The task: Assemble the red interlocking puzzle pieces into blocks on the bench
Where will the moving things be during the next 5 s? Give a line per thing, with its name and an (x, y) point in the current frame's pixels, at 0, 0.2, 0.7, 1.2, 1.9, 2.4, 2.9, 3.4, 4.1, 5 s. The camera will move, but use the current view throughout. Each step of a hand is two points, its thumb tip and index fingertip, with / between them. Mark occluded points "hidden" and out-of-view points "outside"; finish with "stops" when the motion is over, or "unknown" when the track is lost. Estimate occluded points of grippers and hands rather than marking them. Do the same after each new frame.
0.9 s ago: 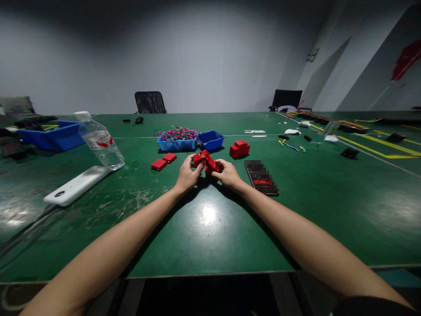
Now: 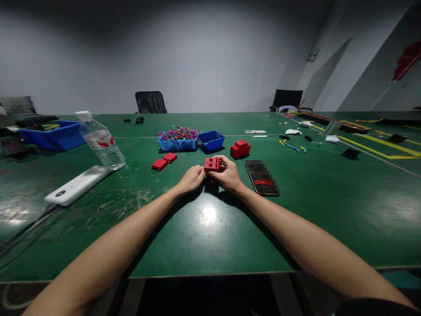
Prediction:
flat red puzzle piece: (170, 157) (170, 157) (170, 157) (170, 157) (170, 157) (170, 157) (170, 157) (170, 157) (170, 157) (181, 157)
left hand: (207, 170)/(207, 177) (207, 170)/(206, 177) (203, 162)/(202, 168) (204, 161)/(197, 160) (208, 174)/(202, 162) (210, 173)/(201, 161) (212, 168)/(205, 160) (215, 175)/(206, 160) (213, 183)/(217, 171) (196, 170)/(193, 164)
right hand: (206, 171)/(211, 159) (206, 171)/(211, 160) (209, 170)/(213, 160) (221, 170)/(211, 163) (218, 174)/(214, 162) (214, 175)/(214, 164) (218, 169)/(216, 155) (218, 165)/(216, 154) stops

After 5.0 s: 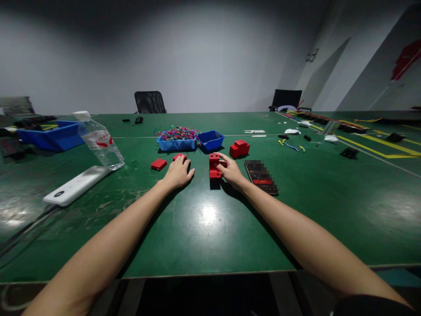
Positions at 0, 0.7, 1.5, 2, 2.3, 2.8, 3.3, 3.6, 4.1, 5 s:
red U-shaped puzzle block: (214, 167) (210, 170) (209, 171) (208, 168) (207, 167) stops
flat red puzzle piece: (179, 157) (198, 161) (208, 162) (214, 163) (216, 164) (217, 167) (224, 159) (220, 158) (219, 159) (218, 162)
left hand: (194, 170)/(191, 163) (202, 174)/(198, 160) (211, 187)/(209, 156) unknown
right hand: (215, 165)/(212, 153) (209, 167)/(209, 158) (210, 167)/(208, 159) (214, 169)/(211, 161) (215, 170)/(215, 160) (214, 174)/(216, 164) (216, 163)/(223, 157) (212, 160)/(217, 160) (215, 164)/(220, 158) (222, 159)/(220, 157)

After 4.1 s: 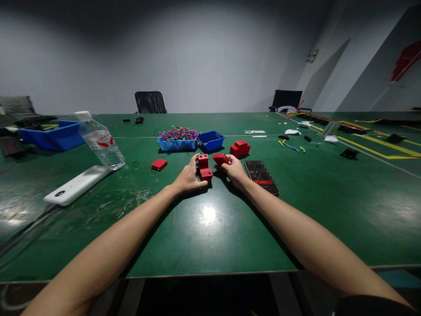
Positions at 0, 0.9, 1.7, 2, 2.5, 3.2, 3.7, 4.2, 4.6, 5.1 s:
right hand: (217, 164)/(222, 159) (224, 160)/(222, 157) (213, 164)/(218, 158) (212, 164)/(217, 162) (212, 166)/(219, 160) (213, 161)/(214, 161) (216, 168)/(213, 158) (213, 161)/(216, 163) (215, 156)/(218, 161) (218, 154)/(219, 159)

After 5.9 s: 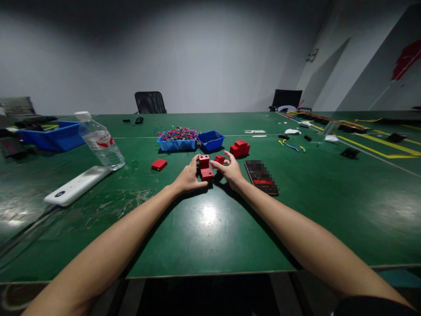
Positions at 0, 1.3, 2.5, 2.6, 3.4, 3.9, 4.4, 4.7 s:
flat red puzzle piece: (220, 161) (220, 159) (219, 161) (219, 162) (222, 162) (217, 164) (216, 163) (209, 164)

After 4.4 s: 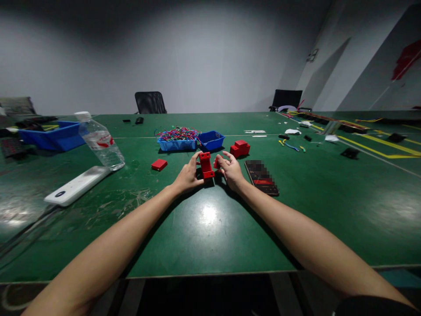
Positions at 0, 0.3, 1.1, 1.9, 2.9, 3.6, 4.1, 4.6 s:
flat red puzzle piece: (216, 163) (209, 164) (210, 164) (209, 165) (210, 164) (209, 165) stops
left hand: (209, 180)/(203, 152) (209, 179)/(203, 151) (208, 179)/(204, 151) (209, 180)/(205, 152) (208, 179)/(205, 152) (207, 183)/(204, 151) (179, 162)/(167, 158) (205, 169)/(206, 158)
right hand: (217, 155)/(222, 151) (212, 158)/(213, 154) (210, 163)/(206, 158) (211, 158)/(210, 155) (207, 163)/(209, 153) (202, 185)/(207, 150) (201, 187)/(206, 154) (201, 187)/(204, 156)

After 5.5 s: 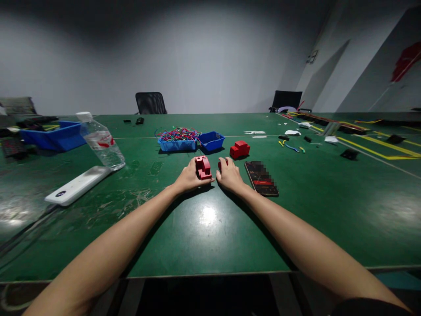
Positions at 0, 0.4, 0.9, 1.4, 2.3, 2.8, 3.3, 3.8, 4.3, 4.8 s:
flat red puzzle piece: hidden (218, 167) (220, 164) (220, 161) (222, 164) (222, 162) (220, 161) (222, 161) (222, 160) (218, 162)
right hand: (218, 171)/(219, 160) (217, 172)/(219, 157) (219, 170)/(220, 159) (216, 163)/(222, 157) (218, 170)/(218, 162) (219, 167)/(221, 159) (217, 167)/(218, 157) (213, 163)/(218, 157) (214, 165)/(217, 157) (217, 155)/(216, 160)

